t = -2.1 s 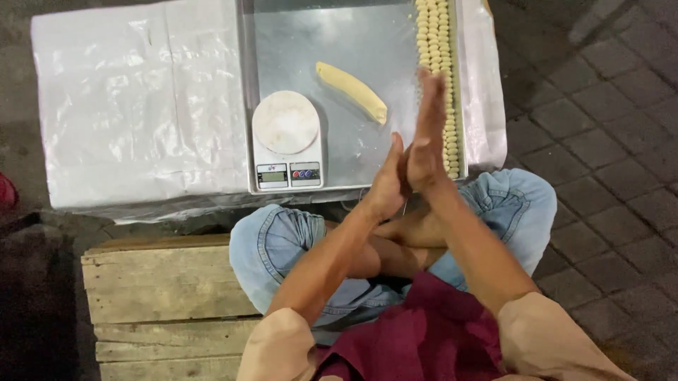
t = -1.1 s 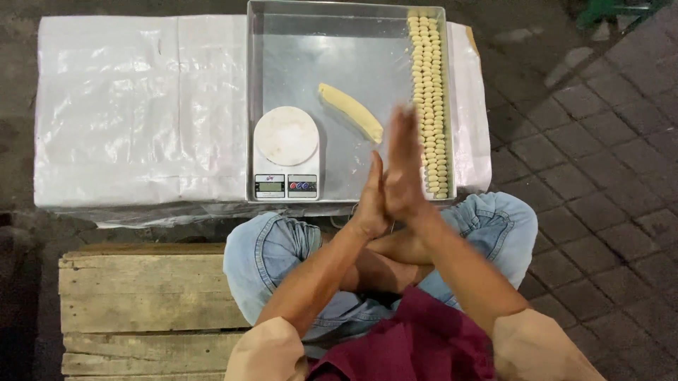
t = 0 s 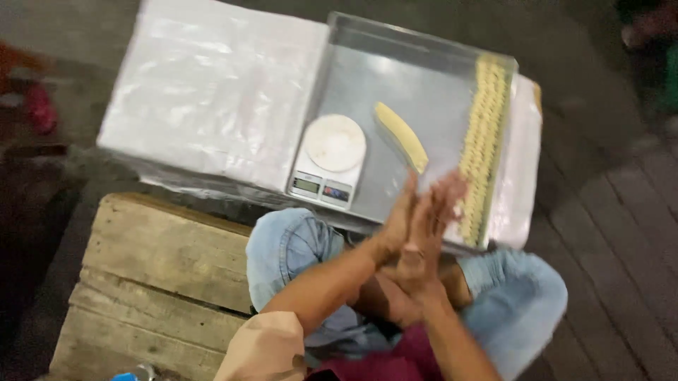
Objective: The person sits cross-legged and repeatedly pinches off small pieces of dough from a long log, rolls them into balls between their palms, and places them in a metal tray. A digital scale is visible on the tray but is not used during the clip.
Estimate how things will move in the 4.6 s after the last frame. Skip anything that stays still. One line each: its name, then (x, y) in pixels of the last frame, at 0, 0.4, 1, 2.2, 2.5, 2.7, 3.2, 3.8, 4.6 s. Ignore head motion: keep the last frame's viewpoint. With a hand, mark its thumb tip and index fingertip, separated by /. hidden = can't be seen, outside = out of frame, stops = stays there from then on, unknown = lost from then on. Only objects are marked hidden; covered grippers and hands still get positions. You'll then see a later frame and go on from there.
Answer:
small dough ball: hidden hidden (422, 218) (467, 235) (466, 236) (467, 237) hidden hidden hidden
left hand: (408, 162)/(458, 166) (437, 176)/(462, 188) (418, 182)/(448, 197) (421, 165)/(439, 175) (421, 164)/(436, 171) (407, 157)/(410, 155) (402, 159)/(401, 150) (408, 159)/(411, 153) (376, 157)/(378, 167)
right hand: (404, 248)/(434, 188) (429, 222)/(450, 188) (464, 188)/(473, 160) (468, 236)/(464, 239) (467, 226)/(465, 227) (464, 210)/(467, 204) (411, 166)/(420, 161) (415, 173)/(414, 183) (427, 204)/(431, 193)

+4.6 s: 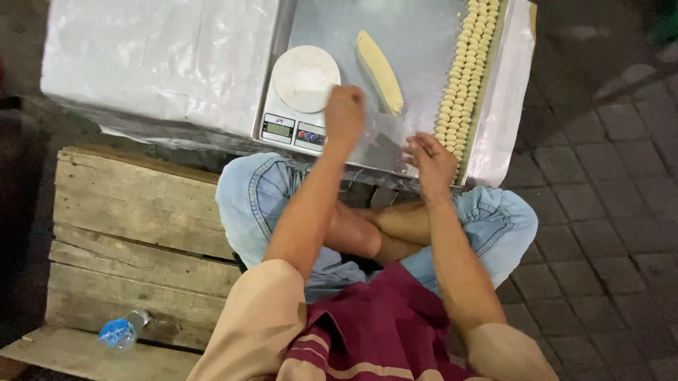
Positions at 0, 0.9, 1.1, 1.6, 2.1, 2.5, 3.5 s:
left hand: (356, 95)/(359, 106) (401, 212)/(399, 204) (405, 222)/(404, 211) (399, 217)/(399, 208) (394, 219)/(397, 209) (397, 220)/(398, 210) (397, 215)/(399, 204)
right hand: (411, 144)/(416, 133) (402, 216)/(408, 207) (408, 225)/(411, 215) (397, 220)/(404, 209) (402, 215)/(406, 207) stops

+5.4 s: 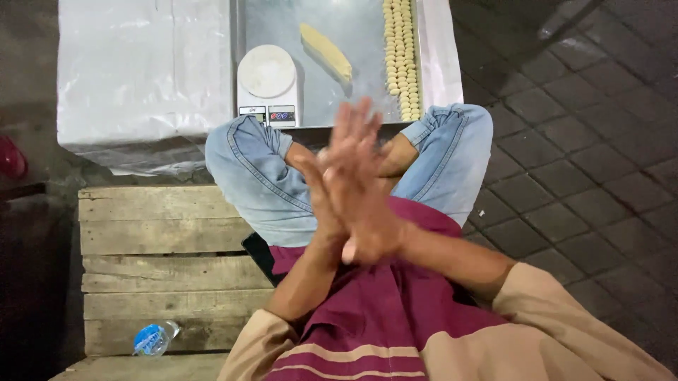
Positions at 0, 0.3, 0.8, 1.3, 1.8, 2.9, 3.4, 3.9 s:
small dough ball: hidden hidden hidden hidden hidden (351, 139) (403, 81) (395, 94)
left hand: (309, 163)/(335, 112) (321, 188)/(359, 154) (340, 192)/(362, 174) (347, 145)/(340, 121) (348, 206)/(335, 144) (328, 121)/(362, 113) (307, 92)/(329, 89) (306, 95)/(327, 94)
right hand: (339, 268)/(329, 166) (345, 226)/(333, 127) (339, 235)/(316, 148) (340, 189)/(336, 112) (349, 170)/(338, 102) (352, 144)/(353, 134) (403, 81)/(401, 79) (398, 93)/(404, 96)

